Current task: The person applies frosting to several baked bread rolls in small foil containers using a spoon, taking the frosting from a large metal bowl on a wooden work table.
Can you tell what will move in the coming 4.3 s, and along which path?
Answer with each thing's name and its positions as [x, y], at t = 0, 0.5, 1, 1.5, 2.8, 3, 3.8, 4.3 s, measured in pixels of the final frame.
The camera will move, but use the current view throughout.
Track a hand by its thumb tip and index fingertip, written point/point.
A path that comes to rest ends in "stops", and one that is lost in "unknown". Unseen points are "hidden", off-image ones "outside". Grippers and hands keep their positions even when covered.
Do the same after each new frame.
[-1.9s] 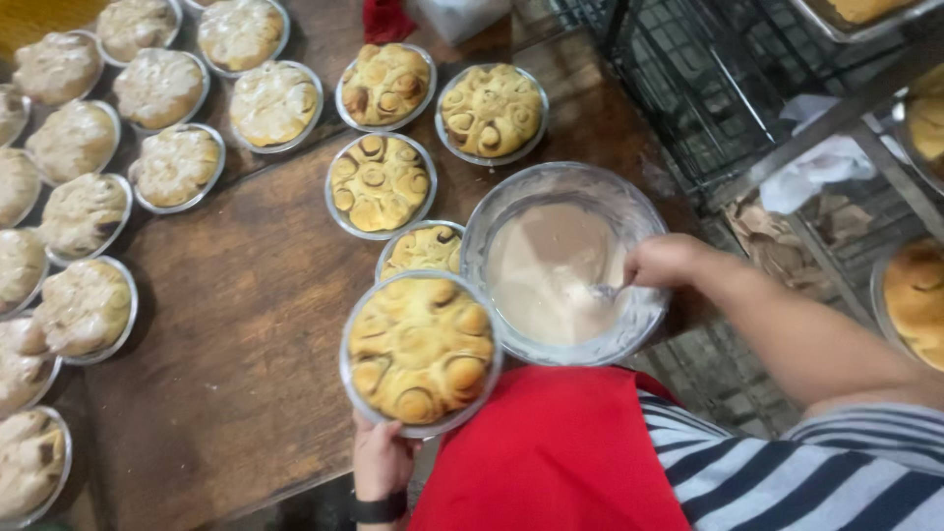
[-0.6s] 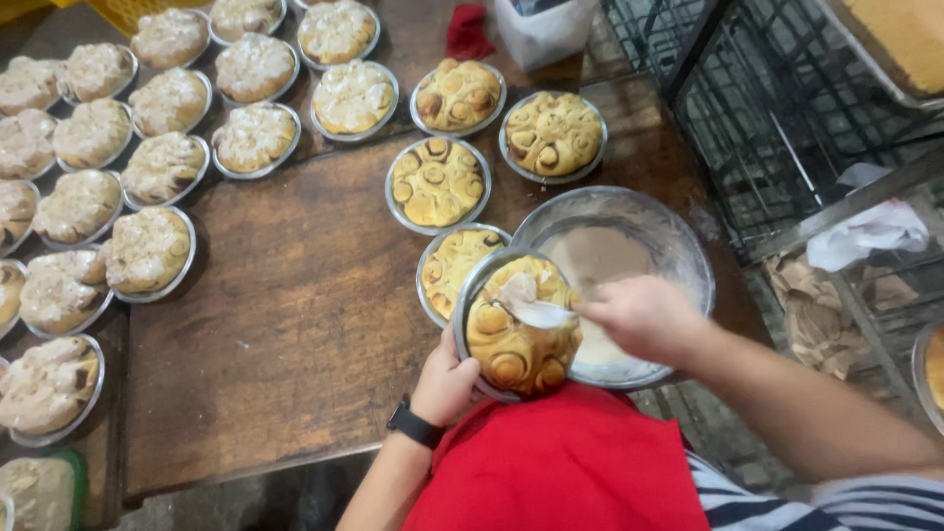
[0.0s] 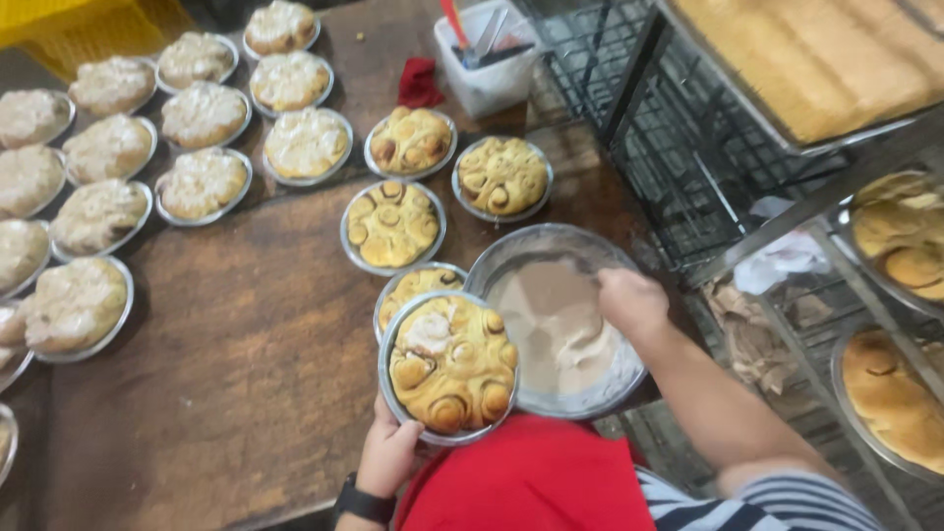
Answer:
bread roll in round foil container: [448, 366] [465, 362] [465, 362] [471, 362] [471, 362] [475, 363] [465, 359] [465, 357]
metal spoon: [590, 271] [511, 322] [498, 361] [518, 328] [483, 355] [508, 343] [572, 294] [506, 318]
left hand: [420, 416]/[400, 367] [435, 418]/[419, 372] [430, 421]/[418, 372] [441, 414]/[420, 360] [425, 370]/[428, 326] [426, 370]/[429, 330] [423, 392]/[411, 338] [430, 406]/[414, 355]
right hand: [608, 288]/[602, 286] [537, 332]/[531, 326] [546, 363]/[529, 356] [547, 341]/[536, 329] [530, 346]/[511, 348] [539, 338]/[530, 333] [592, 314]/[581, 305] [540, 331]/[524, 315]

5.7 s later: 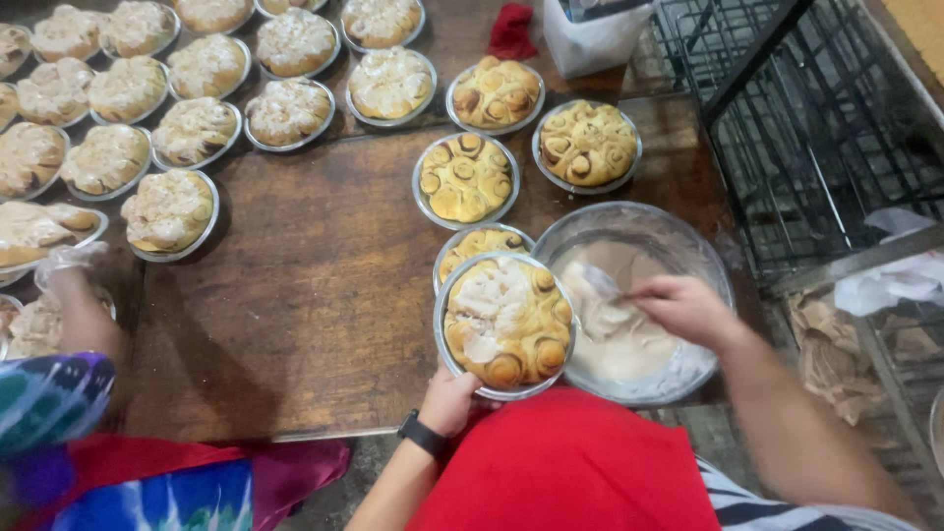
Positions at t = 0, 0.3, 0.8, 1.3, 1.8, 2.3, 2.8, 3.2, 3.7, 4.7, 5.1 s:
bread roll in round foil container: [504, 324] [508, 327] [505, 323] [505, 317] [507, 311] [501, 306] [502, 297] [503, 300] [501, 303] [511, 321] [518, 321]
metal spoon: [615, 291] [572, 320] [606, 292] [584, 298] [551, 333] [638, 298] [579, 292] [555, 298] [577, 326] [625, 290] [590, 323]
left hand: [481, 373]/[474, 338] [484, 375]/[478, 332] [483, 373]/[473, 336] [479, 372]/[476, 331] [481, 361]/[469, 324] [478, 358]/[475, 325] [487, 352]/[478, 326] [484, 355]/[475, 326] [479, 359]/[469, 325] [485, 381]/[488, 349] [487, 372]/[487, 339]
right hand: [634, 312]/[625, 308] [615, 322]/[599, 318] [618, 301]/[603, 292] [606, 300]/[592, 291] [593, 335]/[574, 327] [655, 303]/[649, 290] [610, 315]/[604, 301] [597, 308]/[581, 285] [613, 331]/[602, 319] [643, 309]/[635, 302] [619, 335]/[614, 327]

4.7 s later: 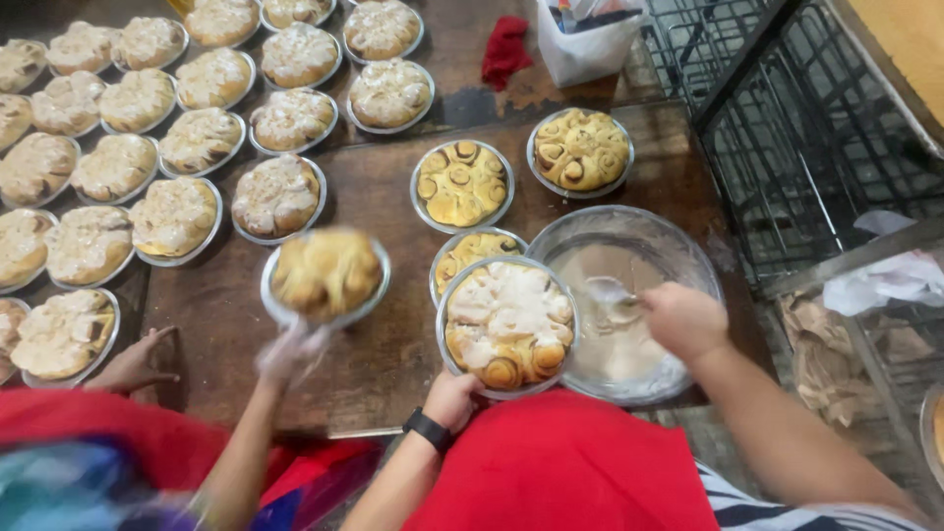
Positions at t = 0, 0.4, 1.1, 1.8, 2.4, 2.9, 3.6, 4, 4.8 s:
bread roll in round foil container: [507, 326] [512, 325] [487, 326] [504, 300] [503, 306] [497, 314] [491, 306] stops
metal spoon: [619, 296] [583, 328] [648, 282] [579, 291] [578, 291] [570, 268] [557, 336] [565, 333] [577, 317]
left hand: [480, 386]/[484, 353] [482, 376]/[483, 344] [445, 376]/[453, 345] [483, 365]/[484, 332] [479, 365]/[477, 331] [477, 367]/[466, 332] [478, 351]/[479, 327] [482, 353]/[472, 323] [487, 347]/[470, 324]
right hand: [636, 315]/[629, 308] [612, 340]/[607, 333] [668, 289]/[665, 287] [604, 317]/[588, 304] [604, 302]/[605, 299] [590, 275]/[598, 279] [584, 346]/[585, 345] [594, 344]/[597, 343] [606, 324]/[608, 324]

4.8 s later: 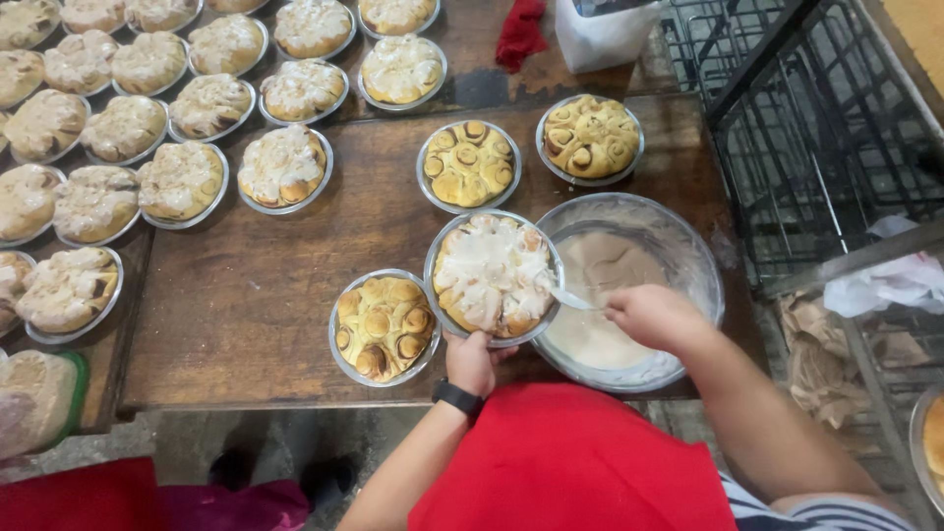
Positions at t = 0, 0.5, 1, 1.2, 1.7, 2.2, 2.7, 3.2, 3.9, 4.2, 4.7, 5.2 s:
bread roll in round foil container: [494, 277] [466, 267] [224, 290] [164, 291] [164, 291] [164, 291] [164, 291] [164, 291] hidden hidden hidden hidden
bread roll in round foil container: [383, 326] [383, 326] [383, 326] [383, 326] [379, 321] [367, 330] [506, 294] [509, 303] [516, 304] [513, 301] [505, 300] [521, 297]
metal spoon: [580, 302] [587, 296] [600, 329] [595, 314] [639, 299] [649, 272] [562, 262] [542, 295] [562, 249] [557, 270] [630, 287] [576, 258]
left hand: [487, 328]/[472, 305] [477, 319]/[466, 295] [294, 309]/[292, 295] [322, 306]/[326, 303] [387, 365]/[393, 356] [339, 401]/[332, 376] [464, 342]/[452, 296] [467, 332]/[462, 281] [473, 334]/[472, 280] [469, 337]/[467, 285] [457, 350]/[447, 297] [467, 350]/[459, 295]
right hand: [608, 311]/[610, 311] [616, 321]/[617, 318] [610, 353]/[603, 348] [605, 339]/[596, 332] [672, 318]/[669, 312] [673, 287]/[672, 287] [597, 282]/[586, 269] [586, 299]/[573, 292] [592, 263]/[586, 256] [588, 273]/[589, 270] [656, 295]/[651, 291] [613, 283]/[605, 261]

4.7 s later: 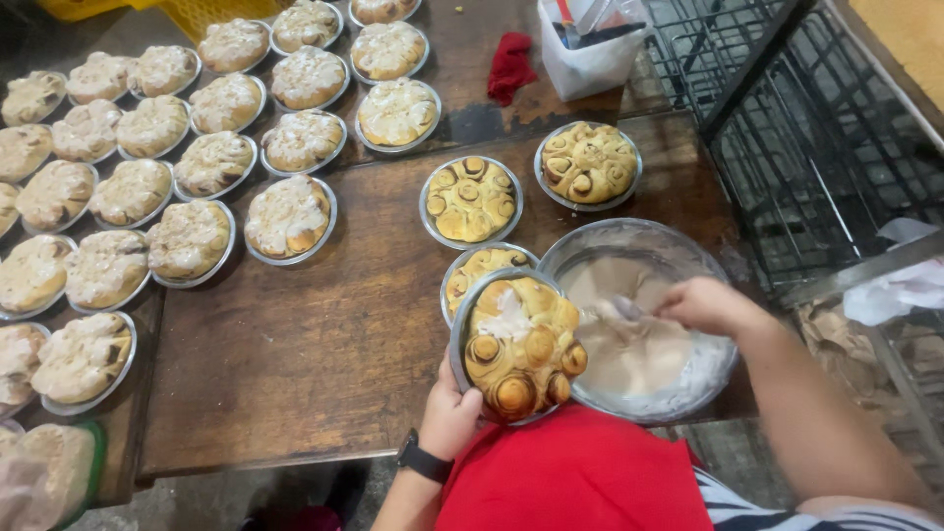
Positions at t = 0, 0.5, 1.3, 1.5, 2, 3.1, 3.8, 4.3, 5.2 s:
metal spoon: [639, 311] [583, 292] [584, 322] [610, 313] [609, 286] [678, 294] [616, 314] [554, 329] [594, 313]
left hand: [471, 390]/[457, 337] [481, 390]/[469, 335] [481, 378]/[469, 329] [461, 388]/[446, 350] [488, 388]/[467, 347] [474, 389]/[461, 349] [470, 393]/[459, 353] [474, 378]/[459, 337] [462, 337]/[468, 296]
right hand: [666, 319]/[661, 314] [622, 315]/[612, 292] [623, 332]/[605, 324] [644, 329]/[635, 324] [636, 310]/[626, 304] [692, 310]/[684, 306] [620, 304]/[607, 297] [593, 342]/[573, 335] [634, 324]/[618, 318]

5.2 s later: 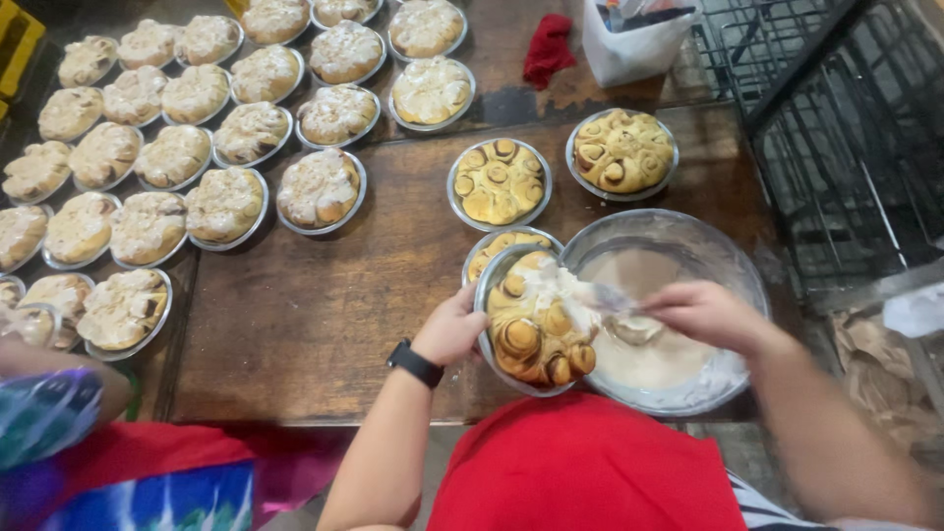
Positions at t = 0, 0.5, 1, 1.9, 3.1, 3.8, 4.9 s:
metal spoon: [619, 304] [562, 301] [582, 332] [594, 265] [647, 306] [581, 340] [667, 319]
left hand: [484, 319]/[492, 279] [498, 315]/[512, 278] [496, 320]/[509, 287] [492, 339]/[495, 294] [485, 355]/[494, 336] [506, 366]/[510, 341] [502, 370]/[503, 346]
right hand: [660, 318]/[644, 311] [608, 309]/[588, 302] [619, 333]/[603, 324] [621, 272]/[624, 269] [674, 309]/[661, 297] [621, 352]/[617, 354] [691, 333]/[684, 329]

